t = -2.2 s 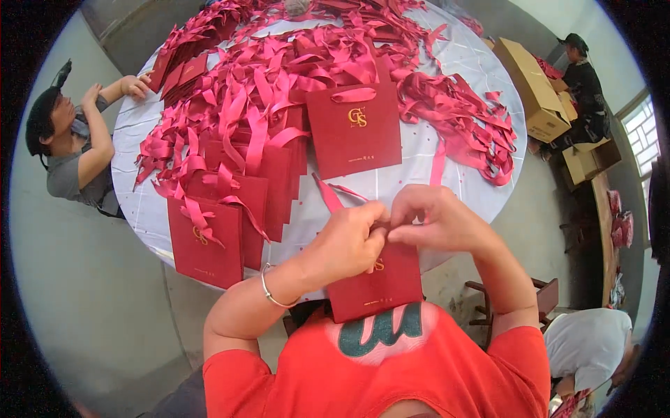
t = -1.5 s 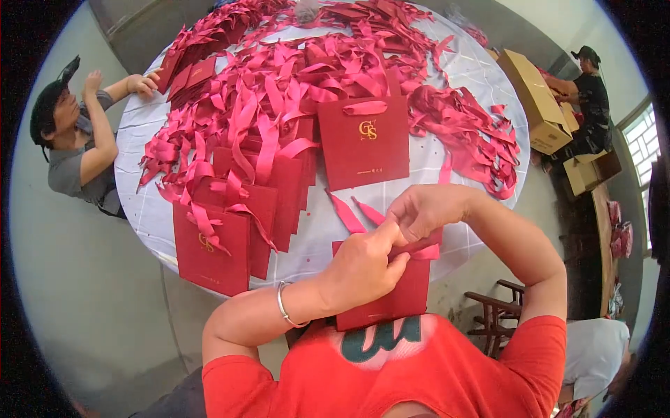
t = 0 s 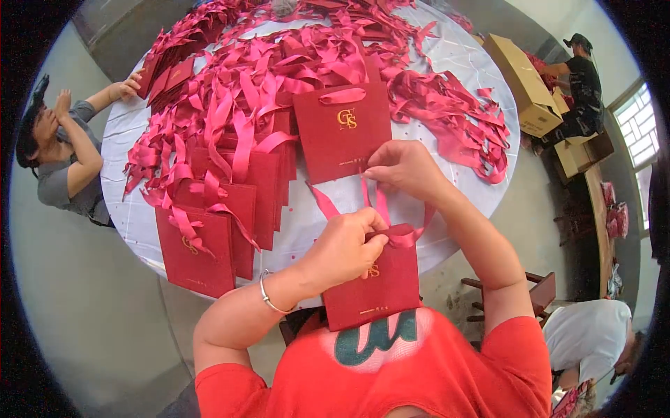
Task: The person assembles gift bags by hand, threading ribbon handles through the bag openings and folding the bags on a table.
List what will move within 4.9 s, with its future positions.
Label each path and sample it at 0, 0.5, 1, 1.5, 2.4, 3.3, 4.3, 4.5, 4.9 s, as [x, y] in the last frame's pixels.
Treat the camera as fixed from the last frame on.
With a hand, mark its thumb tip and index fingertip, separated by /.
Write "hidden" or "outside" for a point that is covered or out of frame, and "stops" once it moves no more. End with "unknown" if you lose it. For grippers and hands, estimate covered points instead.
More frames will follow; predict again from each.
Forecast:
pink satin ribbon handle: [406, 236] [405, 237] [402, 235] [428, 249] [424, 246] [426, 207] [377, 216] [379, 211] [385, 212]
left hand: [384, 238]/[385, 236] [385, 237]/[384, 236] [382, 235]/[382, 233] [381, 229]/[376, 225] [374, 229]/[379, 226] [359, 230]/[363, 222] [343, 226]/[356, 219] [336, 225]/[353, 220] [347, 223]/[359, 222]
right hand: [370, 173]/[372, 171] [369, 165]/[369, 160] [410, 227]/[409, 210] [471, 269]/[455, 247] [422, 216]/[418, 209] [457, 180]/[449, 173] [393, 230]/[393, 220] [399, 225]/[399, 218] [399, 218]/[400, 214]

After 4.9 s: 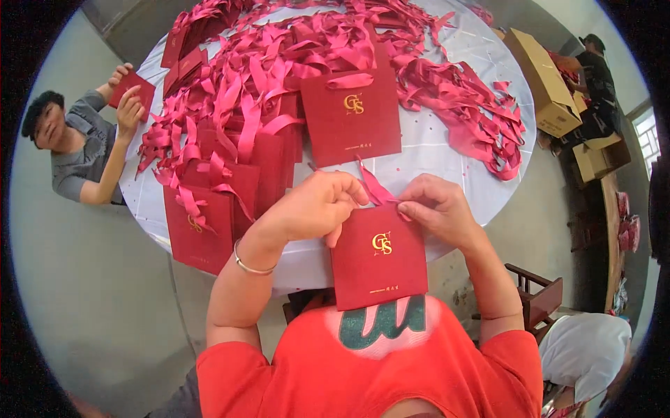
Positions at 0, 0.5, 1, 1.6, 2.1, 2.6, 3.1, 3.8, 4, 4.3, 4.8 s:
red gift bag with gold logo: [379, 257] [392, 257] stops
left hand: [349, 208]/[362, 208] [360, 222]/[368, 222] [365, 231]/[372, 226] [368, 235]/[375, 230] [364, 228]/[374, 222] [366, 231]/[374, 227] [372, 229]/[378, 227] [373, 238]/[377, 231] [373, 234]/[375, 231] [377, 233]/[374, 229] [373, 212]/[372, 221]
right hand: [403, 207]/[404, 202] [413, 204]/[414, 200] [416, 209]/[415, 203] [417, 211]/[416, 203] [392, 219]/[395, 209] stops

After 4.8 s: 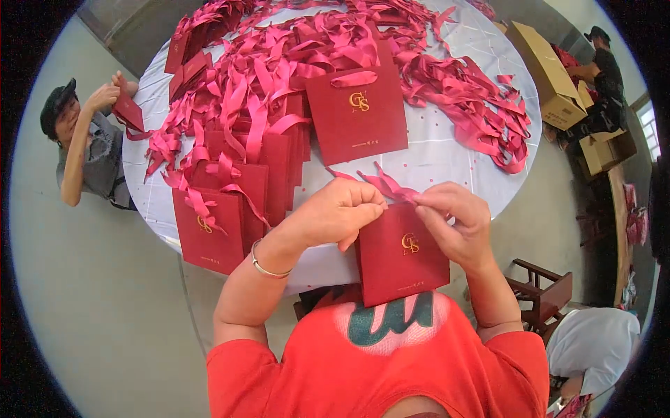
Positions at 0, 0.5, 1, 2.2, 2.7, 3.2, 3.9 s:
red gift bag with gold logo: [403, 253] [402, 255] [404, 259] [416, 268] [411, 266] [403, 264] [387, 162]
pink satin ribbon handle: [408, 196] [402, 217] [402, 204] [426, 268] [416, 239] [403, 239] [390, 131]
left hand: [382, 207]/[381, 217] [381, 210]/[385, 216] [382, 216]/[388, 222] [388, 249]/[382, 235] [383, 237]/[376, 230] [389, 218]/[360, 232] [311, 107]/[300, 102]
right hand: [419, 209]/[419, 199] [403, 235]/[409, 229] [393, 231]/[404, 230] [386, 203]/[386, 186] [436, 168]/[444, 166] [434, 229]/[442, 216] [424, 118]/[423, 98]

